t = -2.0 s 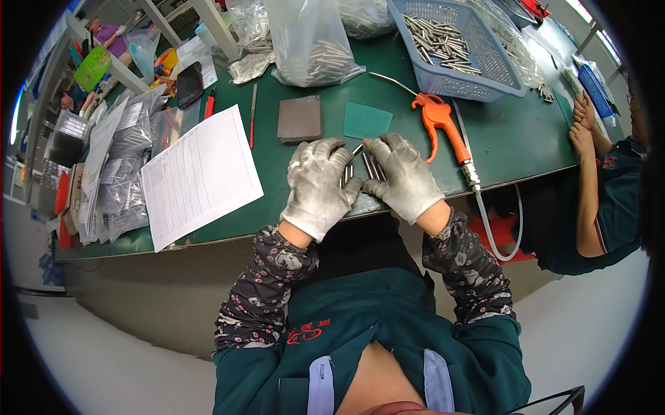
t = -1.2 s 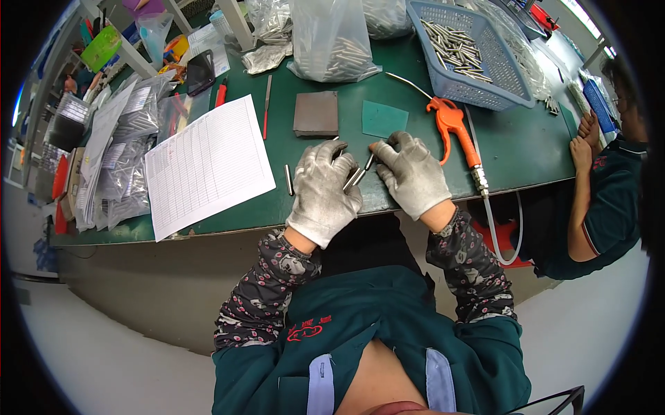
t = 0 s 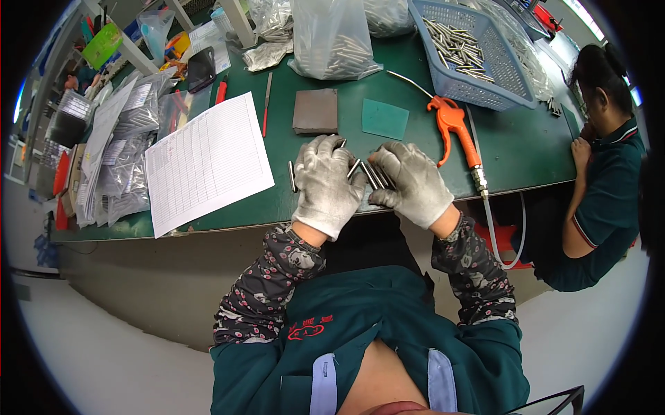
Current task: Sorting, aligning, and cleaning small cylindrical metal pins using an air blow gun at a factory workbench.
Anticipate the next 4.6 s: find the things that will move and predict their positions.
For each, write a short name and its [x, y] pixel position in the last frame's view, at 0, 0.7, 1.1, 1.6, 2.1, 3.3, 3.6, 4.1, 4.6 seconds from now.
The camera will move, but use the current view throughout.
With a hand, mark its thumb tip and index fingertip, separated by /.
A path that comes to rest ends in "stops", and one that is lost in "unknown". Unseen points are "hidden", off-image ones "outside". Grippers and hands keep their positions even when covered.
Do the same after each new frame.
bunch of small metal pins: [366, 174] [358, 174] [382, 180] [375, 175] [344, 168] [349, 179] [371, 176] [384, 177] [377, 182]
left hand: [356, 175]/[345, 158] [346, 193]/[342, 170] [355, 180]/[367, 168] [362, 196]/[358, 174] [332, 186]/[310, 160] [311, 178]/[305, 159] [342, 183]/[333, 155] [377, 206]/[374, 154] [360, 200]/[367, 163]
right hand: [373, 201]/[371, 164] [369, 189]/[372, 158] [397, 207]/[386, 151] [388, 204]/[385, 156] [365, 167]/[364, 141] [348, 140]/[350, 137] [367, 140]/[374, 134] [417, 161]/[422, 157] [389, 199]/[393, 169]

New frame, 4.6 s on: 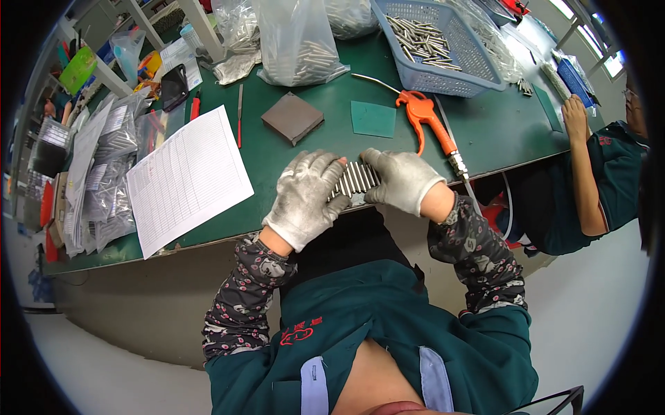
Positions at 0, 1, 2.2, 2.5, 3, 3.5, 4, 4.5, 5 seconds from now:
bunch of small metal pins: [354, 179] [315, 187] [313, 188] [310, 185] [282, 193] [290, 193] stops
small handful of metal pins: hidden hidden [454, 41] [392, 90] [366, 157] [374, 156] [372, 154] stops
left hand: [340, 198]/[343, 162] [336, 242]/[354, 190] [332, 244]/[350, 196] [329, 236]/[347, 186] [356, 207]/[353, 163] [361, 171]/[349, 157] [358, 160]/[344, 151] stops
right hand: [369, 195]/[370, 164] [453, 74]/[440, 56] [449, 44]/[450, 45] [398, 104]/[397, 103] [380, 162]/[375, 140] [396, 157]/[385, 139] [392, 150]/[392, 140] [379, 145]/[373, 138] [375, 146]/[382, 134]

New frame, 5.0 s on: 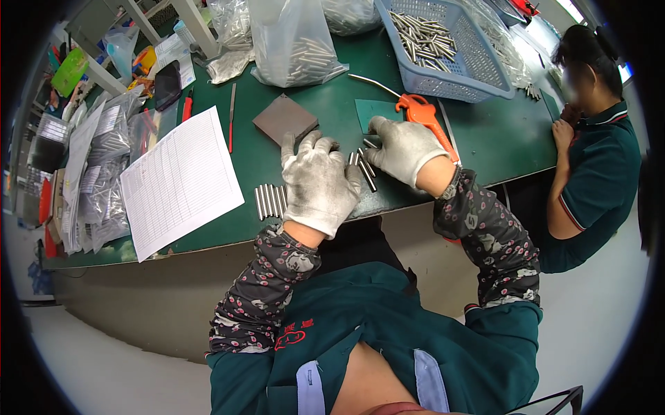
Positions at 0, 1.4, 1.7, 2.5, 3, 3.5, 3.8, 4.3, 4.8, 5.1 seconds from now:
bunch of small metal pins: [281, 200] [290, 194] [330, 189] [335, 191] [328, 190] [345, 186] [354, 185] [364, 183] [342, 186] [346, 185]
left hand: [352, 168]/[338, 158] [350, 172]/[369, 161] [321, 198]/[324, 161] [339, 209]/[341, 146] [310, 245]/[307, 179] [332, 242]/[332, 177] [339, 240]/[346, 180] [356, 234]/[359, 179] [314, 227]/[304, 156] [331, 238]/[318, 160]
right hand: [372, 153]/[380, 140] [383, 157]/[384, 150] [381, 164]/[385, 157] [353, 202]/[352, 168] [375, 233]/[376, 189] [387, 227]/[395, 184] [383, 235]/[386, 193] [394, 229]/[405, 188] stops

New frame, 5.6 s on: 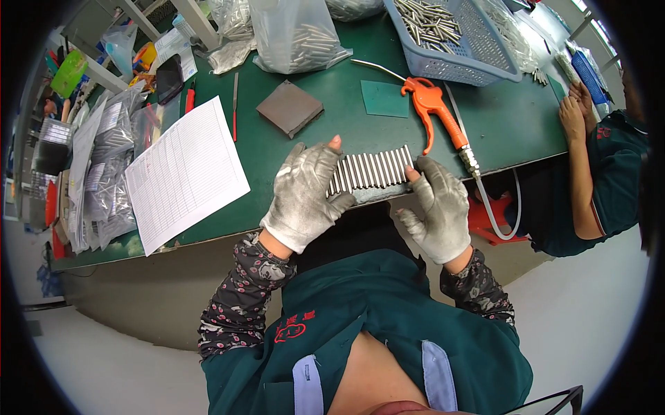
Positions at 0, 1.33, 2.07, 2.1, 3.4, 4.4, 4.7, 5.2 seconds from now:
bunch of small metal pins: [359, 171] [335, 177] [337, 176] [337, 175] [333, 180] [344, 242] [326, 241] [326, 251]
left hand: [343, 194]/[345, 135] [280, 216]/[280, 190] [298, 200]/[277, 174] [295, 202]/[274, 180] [304, 211]/[300, 180] [362, 244]/[366, 232] [332, 231]/[347, 209] [315, 230]/[328, 200]
right hand: [403, 213]/[409, 172] [393, 211]/[396, 175] [389, 171]/[384, 145] [384, 167]/[378, 142] [327, 192]/[323, 175] [348, 206]/[313, 209] [333, 282]/[308, 214] [327, 268]/[300, 212]

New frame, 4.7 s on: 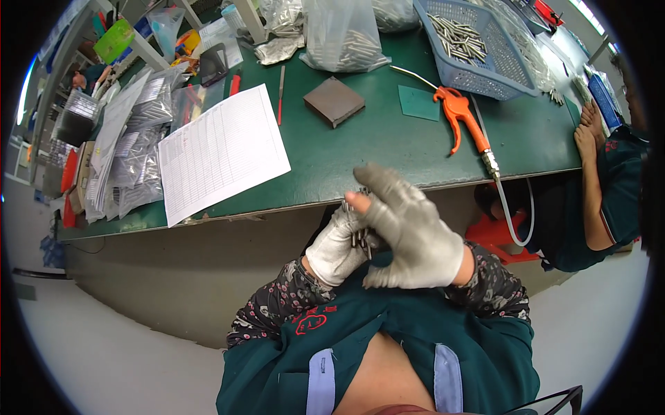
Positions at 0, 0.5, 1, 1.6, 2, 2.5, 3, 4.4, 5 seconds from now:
bunch of small metal pins: [361, 223] [360, 231] [355, 213] [333, 160] [315, 150] [351, 153] [382, 133] [352, 138] [360, 145]
left hand: [369, 212]/[381, 196] [353, 210]/[365, 186] [369, 215]/[374, 182] [352, 175]/[334, 134] [339, 163]/[318, 123] [382, 181]/[374, 127] [392, 163]/[373, 110] [374, 145]/[360, 117] unknown
right hand: [366, 259]/[354, 187] [359, 248]/[344, 187] [350, 234]/[338, 181] [365, 178]/[359, 146] [336, 130]/[339, 107] [338, 145]/[342, 135] [381, 113]/[371, 111] [394, 125]/[392, 122] [464, 130]/[473, 123]

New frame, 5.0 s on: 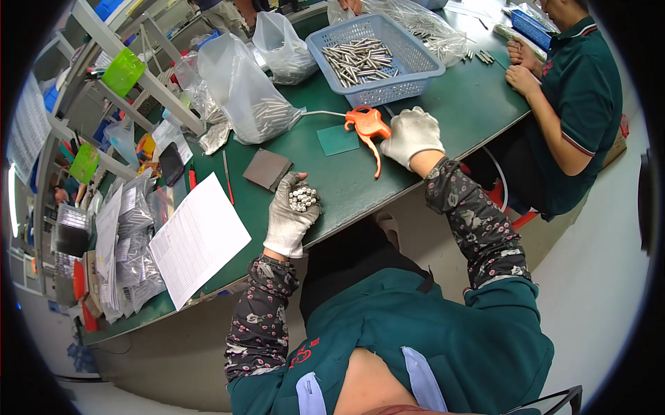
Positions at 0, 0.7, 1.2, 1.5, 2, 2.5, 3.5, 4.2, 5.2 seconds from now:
bunch of small metal pins: [298, 198] [309, 201] [310, 201] [311, 199] [310, 203] [305, 198] [293, 206] [296, 207] [304, 191]
orange air blow gun: [371, 124] [418, 232] [420, 216] [413, 228] [384, 132] [357, 126] stops
brown square sandpaper pad: [267, 169] [267, 169] [267, 169] [267, 169] [267, 169] [267, 169] [267, 169] [267, 169] [243, 171]
right hand: [391, 140]/[399, 129] [433, 254]/[418, 254] [419, 246]/[405, 226] [413, 257]/[400, 233] [378, 149]/[388, 133] [296, 196]/[310, 167] [279, 236]/[282, 191] [286, 235]/[282, 198] [296, 191]/[293, 185]

